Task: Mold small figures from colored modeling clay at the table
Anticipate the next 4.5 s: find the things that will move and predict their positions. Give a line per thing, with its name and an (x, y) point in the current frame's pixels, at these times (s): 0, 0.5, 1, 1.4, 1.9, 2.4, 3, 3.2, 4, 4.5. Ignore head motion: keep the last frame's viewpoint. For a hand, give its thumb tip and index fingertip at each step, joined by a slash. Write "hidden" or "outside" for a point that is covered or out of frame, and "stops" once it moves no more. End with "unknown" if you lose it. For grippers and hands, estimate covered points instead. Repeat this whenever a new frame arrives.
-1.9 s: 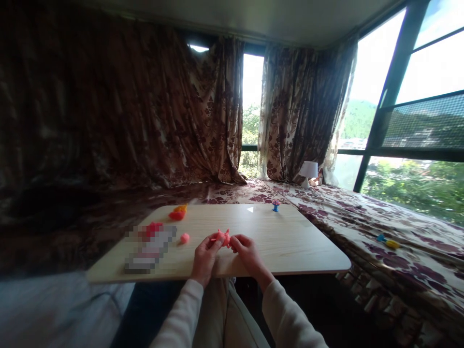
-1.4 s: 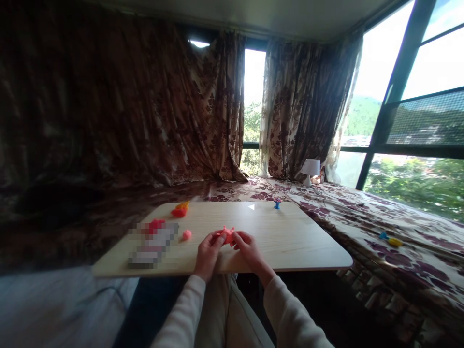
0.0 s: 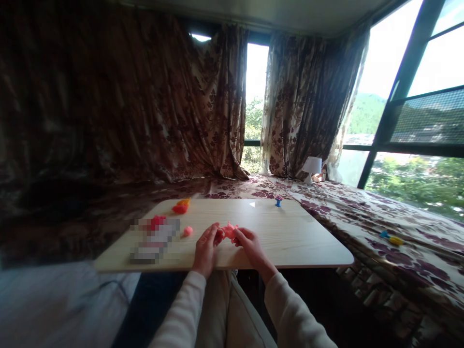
left hand: (218, 227)/(219, 224) (218, 229)/(217, 225) (222, 232)/(221, 229) (224, 234)/(223, 226) (226, 235)/(228, 230) (228, 231)/(229, 230) (231, 234)/(233, 230) (233, 237)/(234, 231) (229, 232)/(230, 229) (228, 233)/(228, 231)

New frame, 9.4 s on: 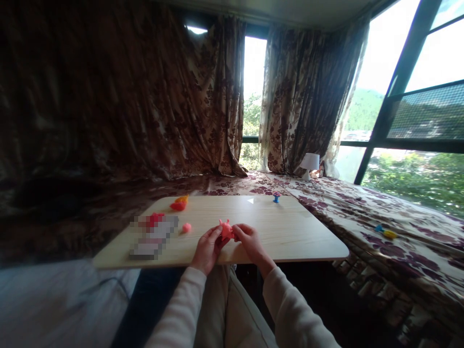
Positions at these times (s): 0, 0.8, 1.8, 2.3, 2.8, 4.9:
pink clay figure: (227, 231) (228, 232) (229, 234) (230, 234) (231, 233) (232, 203)
right hand: (234, 226)/(231, 233) (235, 224)/(230, 230) (233, 226)/(229, 232) (233, 227)/(231, 236) (234, 224)/(231, 235) (236, 206)/(233, 200)

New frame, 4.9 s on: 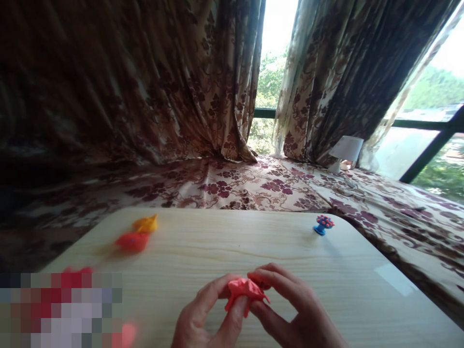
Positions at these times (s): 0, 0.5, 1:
right hand: (255, 302)/(247, 282) (258, 302)/(244, 287) (266, 296)/(258, 290)

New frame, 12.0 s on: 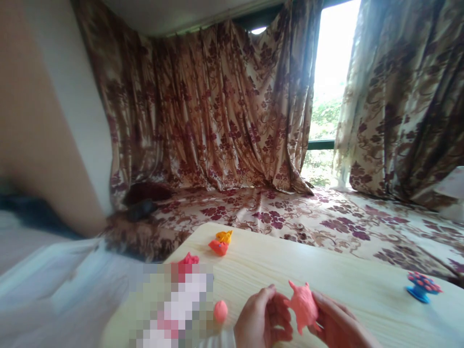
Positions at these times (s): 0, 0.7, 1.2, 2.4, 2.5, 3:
pink clay figure: (303, 305) (281, 283) (280, 282) (280, 291) stops
left hand: (276, 284)/(287, 305) (268, 268)/(281, 285) (268, 271)/(277, 286) (283, 289)/(284, 298) (282, 291)/(282, 298) (282, 293)/(285, 294)
right hand: (312, 294)/(302, 305) (287, 268)/(278, 279) (289, 270)/(281, 281) (284, 280)/(284, 300) stops

